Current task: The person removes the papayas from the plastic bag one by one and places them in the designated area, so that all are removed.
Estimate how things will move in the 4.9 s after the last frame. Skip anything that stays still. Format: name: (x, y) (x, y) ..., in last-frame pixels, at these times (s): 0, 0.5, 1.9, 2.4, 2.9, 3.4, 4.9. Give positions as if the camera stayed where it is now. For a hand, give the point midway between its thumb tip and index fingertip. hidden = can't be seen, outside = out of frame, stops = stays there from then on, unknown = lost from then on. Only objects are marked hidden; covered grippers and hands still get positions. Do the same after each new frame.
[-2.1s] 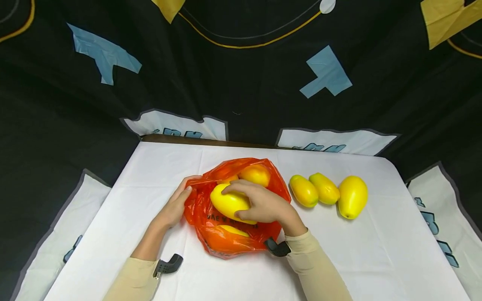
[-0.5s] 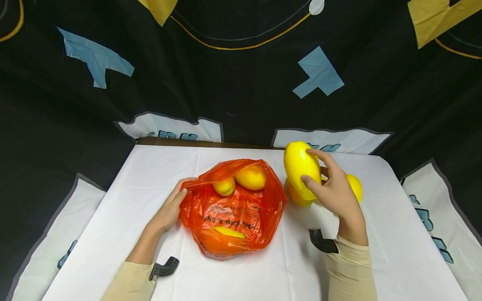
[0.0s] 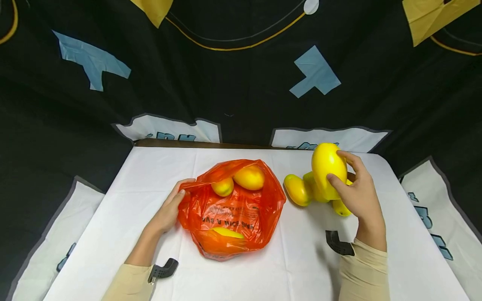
large yellow papaya: (329, 171) (355, 174) (380, 200) (376, 203) (371, 200) stops
left hand: (184, 184) (185, 185) (185, 185) (185, 185) (185, 184) (181, 178) (181, 168)
right hand: (325, 162) (356, 165) (378, 189) (374, 193) (378, 188) (383, 181) (283, 161)

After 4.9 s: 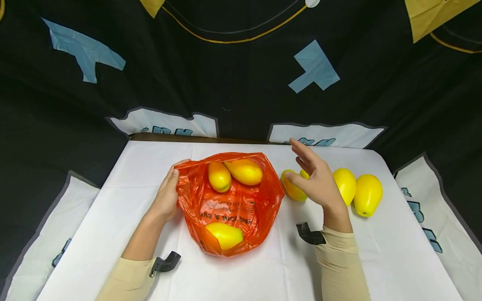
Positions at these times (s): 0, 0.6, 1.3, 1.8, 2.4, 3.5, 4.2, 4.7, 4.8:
small yellow papaya: (219, 176) (219, 176) (218, 177) (214, 181) (215, 188) (231, 185) (260, 173) (292, 179) (296, 182)
right hand: (282, 157) (239, 163) (211, 180) (209, 184) (208, 193) (225, 191) (255, 180) (287, 185) (290, 188)

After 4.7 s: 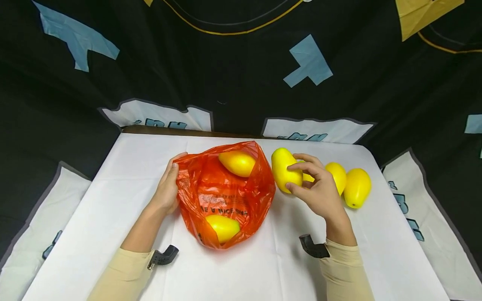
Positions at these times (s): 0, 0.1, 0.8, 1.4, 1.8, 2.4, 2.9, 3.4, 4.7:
small yellow papaya: (287, 171) (290, 174) (296, 201) (298, 211) stops
right hand: (281, 177) (284, 180) (289, 206) (291, 215) (290, 215) (297, 204) (297, 180) (264, 170) (223, 163)

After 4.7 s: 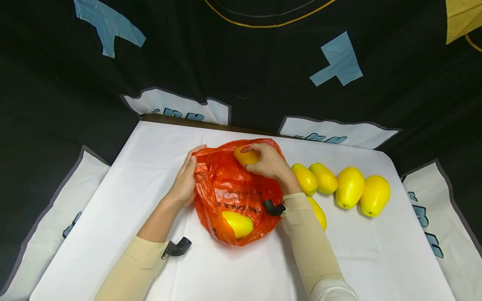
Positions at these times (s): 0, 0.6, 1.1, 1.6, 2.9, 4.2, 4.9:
long yellow papaya: (248, 156) (246, 173) (243, 180) (250, 175) (299, 164) (351, 188) (344, 214)
right hand: (239, 160) (234, 171) (232, 179) (239, 175) (286, 162) (338, 184) (329, 210)

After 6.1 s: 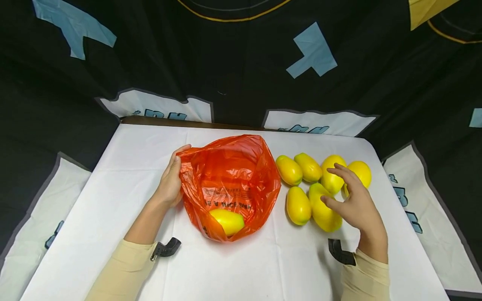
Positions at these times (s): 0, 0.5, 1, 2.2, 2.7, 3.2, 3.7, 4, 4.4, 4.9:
yellow papaya with green tip: (227, 222) (227, 222) (227, 222) (227, 222) (225, 221) (227, 196) (230, 194) (230, 193) (231, 186) (245, 171)
right hand: (317, 185) (307, 163) (272, 152) (204, 191) (206, 212) (211, 189) (221, 189) (219, 189) (221, 181) (239, 164)

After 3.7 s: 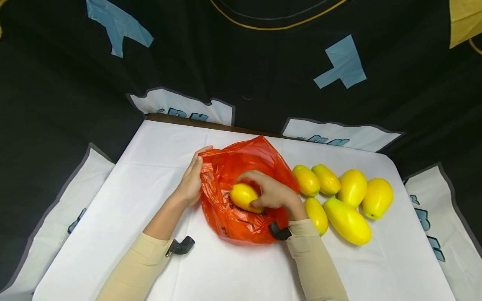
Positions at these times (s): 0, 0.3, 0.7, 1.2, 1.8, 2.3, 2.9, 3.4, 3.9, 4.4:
yellow papaya with green tip: (246, 198) (247, 197) (248, 190) (265, 177) (307, 171) (338, 174) (372, 200) (385, 223) (376, 236) (375, 236)
right hand: (238, 192) (237, 192) (240, 184) (259, 169) (303, 162) (336, 166) (370, 190) (380, 212) (370, 223) (366, 224)

